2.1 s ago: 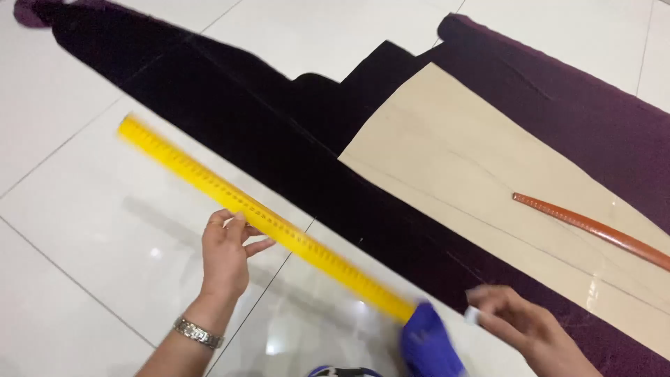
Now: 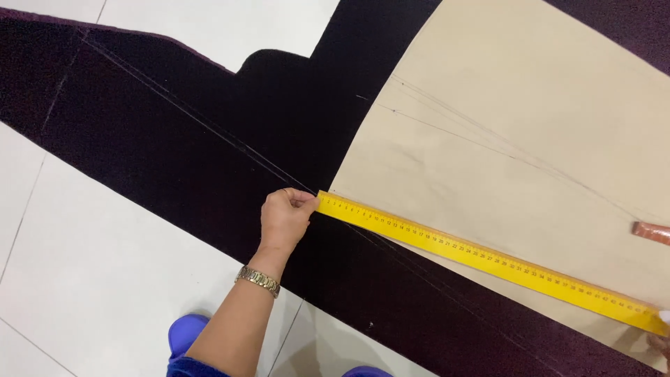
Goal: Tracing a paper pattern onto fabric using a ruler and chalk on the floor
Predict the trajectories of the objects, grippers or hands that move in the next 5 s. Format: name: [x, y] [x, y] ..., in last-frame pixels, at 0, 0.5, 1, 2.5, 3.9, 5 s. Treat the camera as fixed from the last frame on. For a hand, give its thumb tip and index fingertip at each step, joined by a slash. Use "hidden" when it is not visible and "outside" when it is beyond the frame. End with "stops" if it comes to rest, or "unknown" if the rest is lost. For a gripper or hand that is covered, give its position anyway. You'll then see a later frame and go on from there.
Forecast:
yellow straight ruler: [490, 262] [491, 261] [481, 262] [451, 249] [466, 253] [480, 267]
white tailor's chalk: hidden hidden [668, 322] outside [335, 186] hidden
left hand: [320, 202]/[314, 202] [317, 200]/[314, 201] [316, 200]/[313, 200] [312, 197]/[308, 198] [333, 209]/[336, 207] [324, 205]/[314, 194]

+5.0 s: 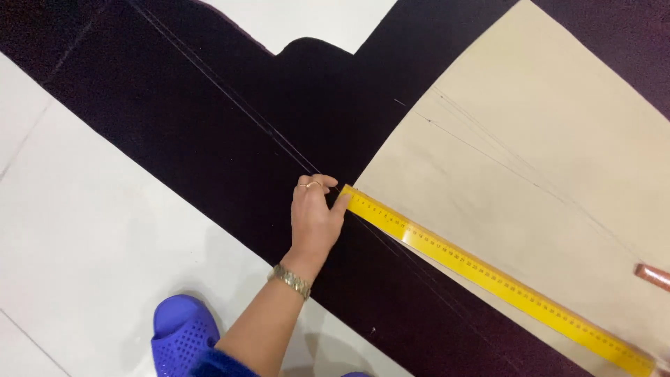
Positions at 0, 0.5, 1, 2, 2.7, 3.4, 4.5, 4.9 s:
yellow straight ruler: [496, 283] [507, 288] [486, 278] [440, 249] [436, 247] [433, 244] [428, 240] [428, 240]
white tailor's chalk: hidden hidden [642, 367] [593, 344] [593, 343] [596, 342] stops
left hand: [346, 200]/[337, 187] [347, 204]/[340, 202] [333, 191]/[331, 193] [288, 164]/[288, 164] stops

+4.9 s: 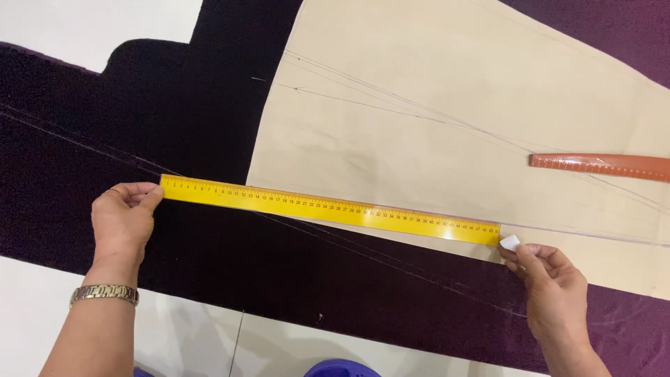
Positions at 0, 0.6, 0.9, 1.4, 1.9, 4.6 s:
yellow straight ruler: [332, 210] [339, 212] [338, 212] [336, 212] [310, 214] [354, 223]
white tailor's chalk: [510, 243] [511, 244] [510, 243] [488, 218] [216, 177] hidden
left hand: [161, 188]/[158, 190] [162, 189]/[160, 189] [160, 189]/[159, 190] [200, 199]/[192, 186] [282, 238]/[264, 206] [223, 216]/[218, 193]
right hand: [521, 248]/[525, 250] [521, 249]/[525, 252] [520, 248]/[524, 251] [495, 218]/[500, 222] [224, 178]/[216, 171] unknown

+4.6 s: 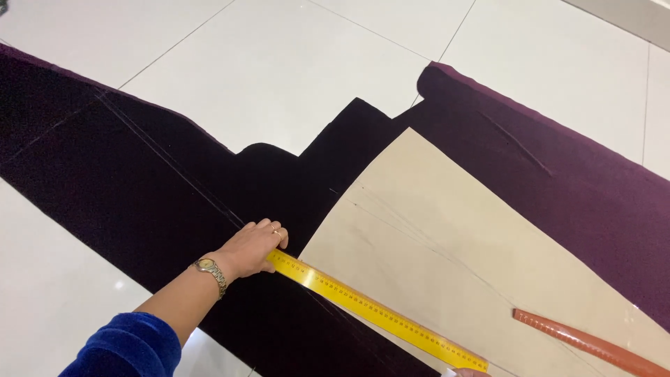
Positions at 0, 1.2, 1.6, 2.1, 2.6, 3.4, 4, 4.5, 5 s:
yellow straight ruler: [372, 312] [352, 216] [353, 212] [359, 205] [358, 204] [359, 202] [353, 206] [352, 215] [347, 214]
white tailor's chalk: hidden [431, 344] [356, 237] [301, 247] [302, 248] [300, 240] hidden hidden hidden
left hand: [275, 272]/[279, 254] [326, 283]/[310, 251] [332, 289]/[326, 257] [336, 287]/[332, 271] [336, 291]/[334, 273] [338, 291]/[332, 277] [332, 292]/[334, 283] [340, 289]/[337, 272] [334, 282]/[330, 266]

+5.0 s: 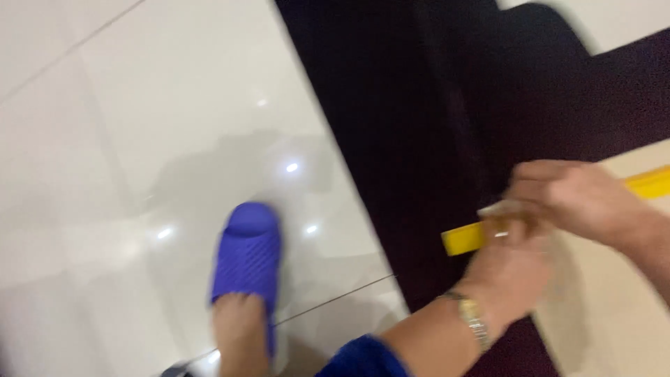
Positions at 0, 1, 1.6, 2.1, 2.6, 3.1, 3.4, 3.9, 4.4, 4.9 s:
yellow straight ruler: [633, 188] [637, 181] [647, 179] [649, 177] [636, 185] [636, 187] [637, 186] [642, 197] [652, 209] [649, 194]
left hand: [534, 256]/[536, 233] [513, 269]/[513, 259] [529, 262]/[528, 252] [521, 267]/[529, 255] [529, 257]/[525, 252] [522, 262]/[531, 248] [529, 261]/[531, 245] [534, 261]/[526, 243] [505, 204]/[513, 185] [576, 249]/[604, 218]
right hand: [512, 215]/[511, 212] [510, 199]/[530, 202] [527, 180]/[545, 192] [541, 185]/[554, 191] [563, 172]/[565, 183] [553, 183]/[568, 191] [556, 188]/[576, 187] outside outside outside

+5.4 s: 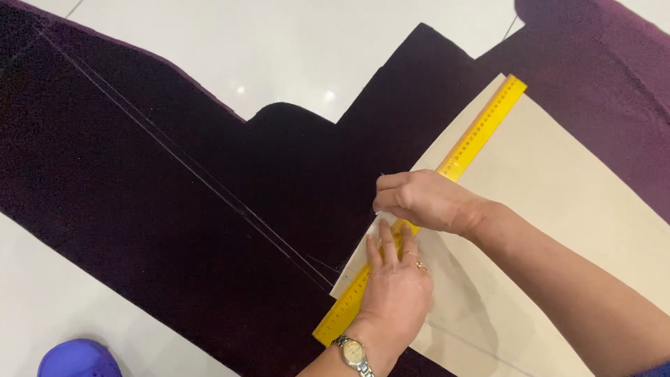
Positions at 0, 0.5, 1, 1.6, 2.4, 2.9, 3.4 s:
yellow straight ruler: [427, 203] [424, 200] [421, 203] [424, 202] [441, 179] [442, 168] [444, 160]
left hand: [411, 282]/[413, 261] [409, 289]/[410, 266] [405, 291]/[408, 265] [407, 290]/[407, 270] [428, 233]/[426, 219] [426, 241]/[428, 217] [427, 241]/[432, 222]
right hand: [382, 208]/[389, 215] [387, 223]/[393, 223] [414, 181]/[419, 189] [423, 186]/[422, 190] [425, 186]/[405, 176] [452, 139]/[445, 149] [439, 169]/[435, 169]

